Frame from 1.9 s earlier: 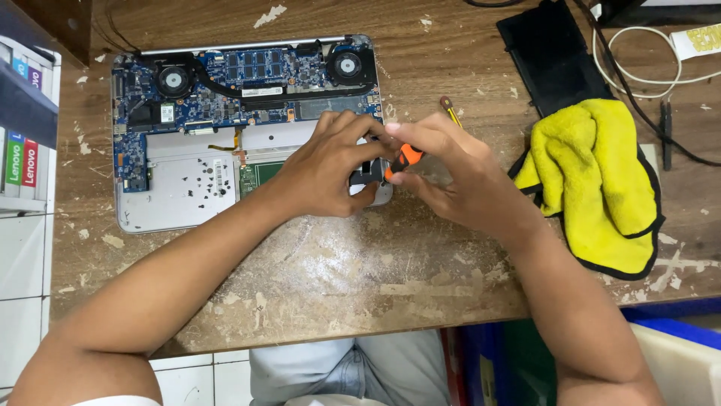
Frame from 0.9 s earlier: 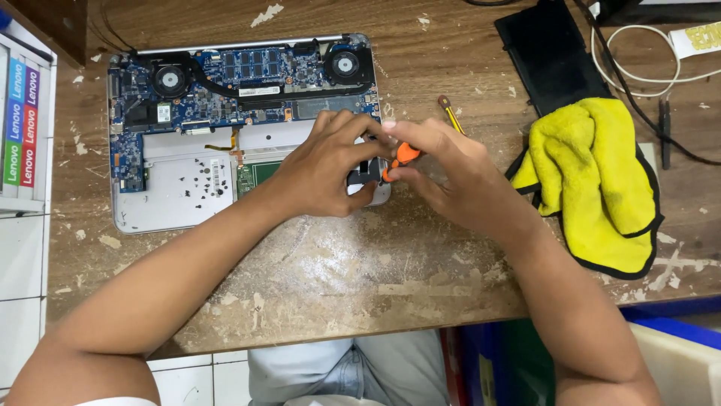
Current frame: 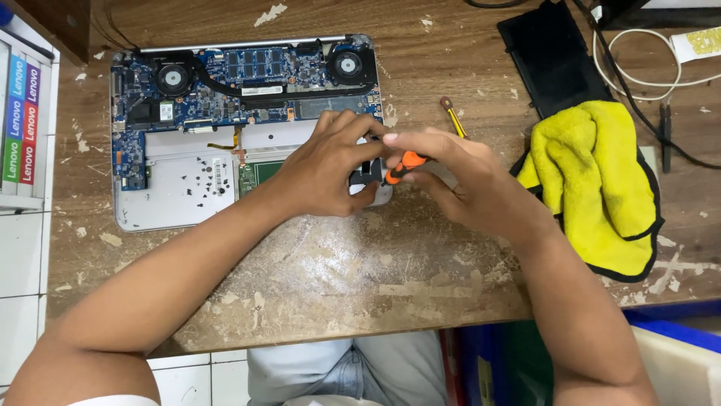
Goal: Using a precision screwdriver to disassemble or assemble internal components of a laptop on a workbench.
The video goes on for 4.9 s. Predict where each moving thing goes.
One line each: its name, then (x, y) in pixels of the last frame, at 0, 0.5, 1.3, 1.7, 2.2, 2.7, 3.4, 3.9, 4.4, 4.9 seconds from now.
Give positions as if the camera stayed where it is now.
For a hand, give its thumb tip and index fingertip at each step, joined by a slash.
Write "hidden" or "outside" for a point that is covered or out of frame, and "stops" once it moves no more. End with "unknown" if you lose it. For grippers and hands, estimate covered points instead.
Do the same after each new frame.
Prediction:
orange and black precision screwdriver: (407, 164) (406, 165) (406, 163) (406, 160) (430, 133) (441, 123) (435, 125) (435, 127) (429, 129) (422, 128)
left hand: (375, 190)/(390, 163) (378, 191)/(394, 159) (377, 190)/(392, 161) (376, 191)/(388, 162) (391, 190)/(384, 181) (389, 174)/(387, 165) (359, 193)/(356, 188) (358, 187)/(331, 157) (359, 192)/(353, 165) (354, 185)/(354, 161)
right hand: (409, 172)/(390, 141) (405, 181)/(387, 144) (407, 176)/(389, 139) (405, 176)/(391, 133) (415, 152)/(435, 90) (428, 133)/(464, 65) (416, 139)/(448, 76) (417, 140)/(452, 73) (413, 142)/(444, 76) (405, 141)/(443, 77)

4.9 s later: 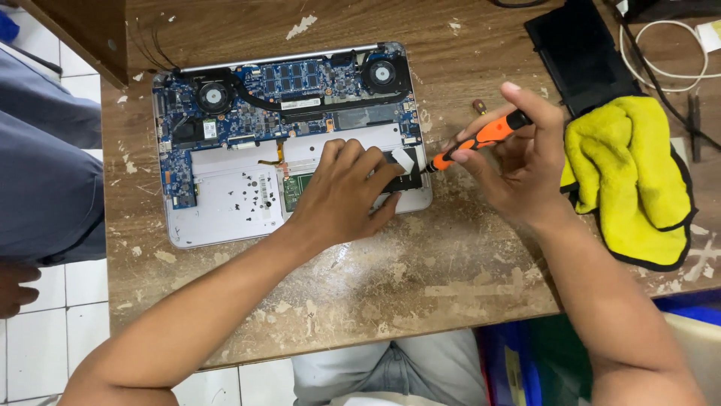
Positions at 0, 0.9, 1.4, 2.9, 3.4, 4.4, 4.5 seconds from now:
orange and black precision screwdriver: (479, 140) (385, 132) (387, 127) (394, 133) (390, 130) (379, 141) (382, 138)
left hand: (399, 193)/(398, 170) (340, 172)/(359, 125) (339, 171)/(365, 129) (342, 171)/(368, 134) (346, 172)/(370, 138) stops
right hand: (458, 151)/(504, 92) (381, 144)/(381, 94) (375, 144)/(388, 88) (383, 151)/(399, 103) (380, 153)/(395, 100) (379, 157)/(377, 114) (381, 154)/(378, 109)

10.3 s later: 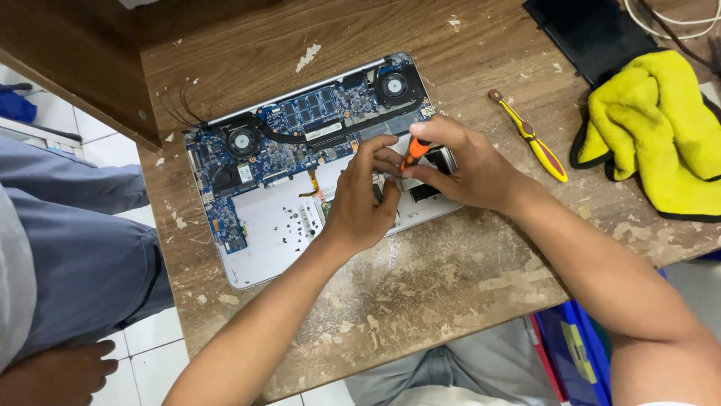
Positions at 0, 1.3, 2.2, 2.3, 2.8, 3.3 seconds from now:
left hand: (388, 183)/(397, 143) (401, 196)/(412, 150) (408, 191)/(411, 145) stops
right hand: (411, 171)/(409, 127) (426, 172)/(419, 140) (413, 170)/(418, 122) (414, 169)/(421, 119) (418, 170)/(415, 128) (412, 177)/(413, 132)

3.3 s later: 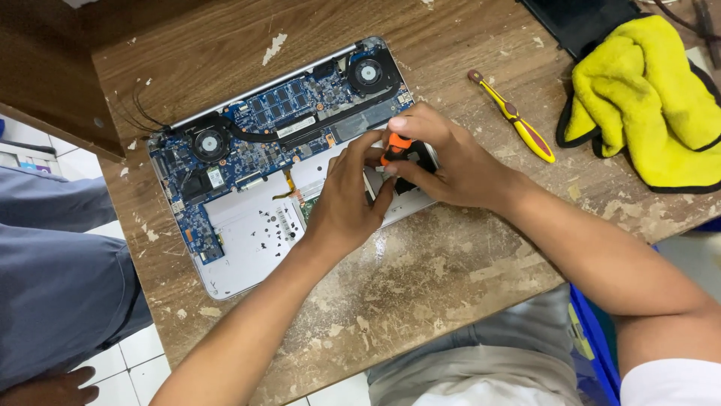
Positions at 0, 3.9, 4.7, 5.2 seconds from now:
orange and black precision screwdriver: (395, 144) (407, 130) (405, 127) (398, 133)
right hand: (390, 169)/(386, 120) (398, 157)/(402, 103) (397, 153)/(401, 99) (391, 156)/(386, 107)

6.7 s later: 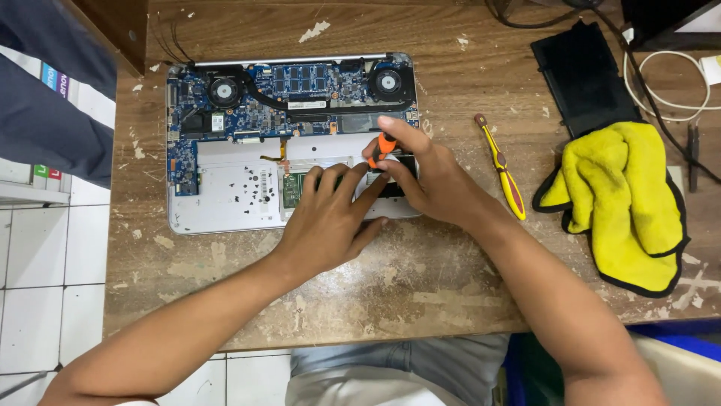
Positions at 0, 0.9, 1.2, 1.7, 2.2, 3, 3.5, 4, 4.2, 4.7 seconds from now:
right hand: (376, 165)/(377, 114) (384, 171)/(381, 139) (379, 174)/(383, 138) (376, 169)/(381, 130) (382, 159)/(388, 110) (386, 160)/(399, 111) (387, 160)/(403, 106) (385, 165)/(403, 106) (382, 161)/(396, 107) (381, 161)/(391, 107)

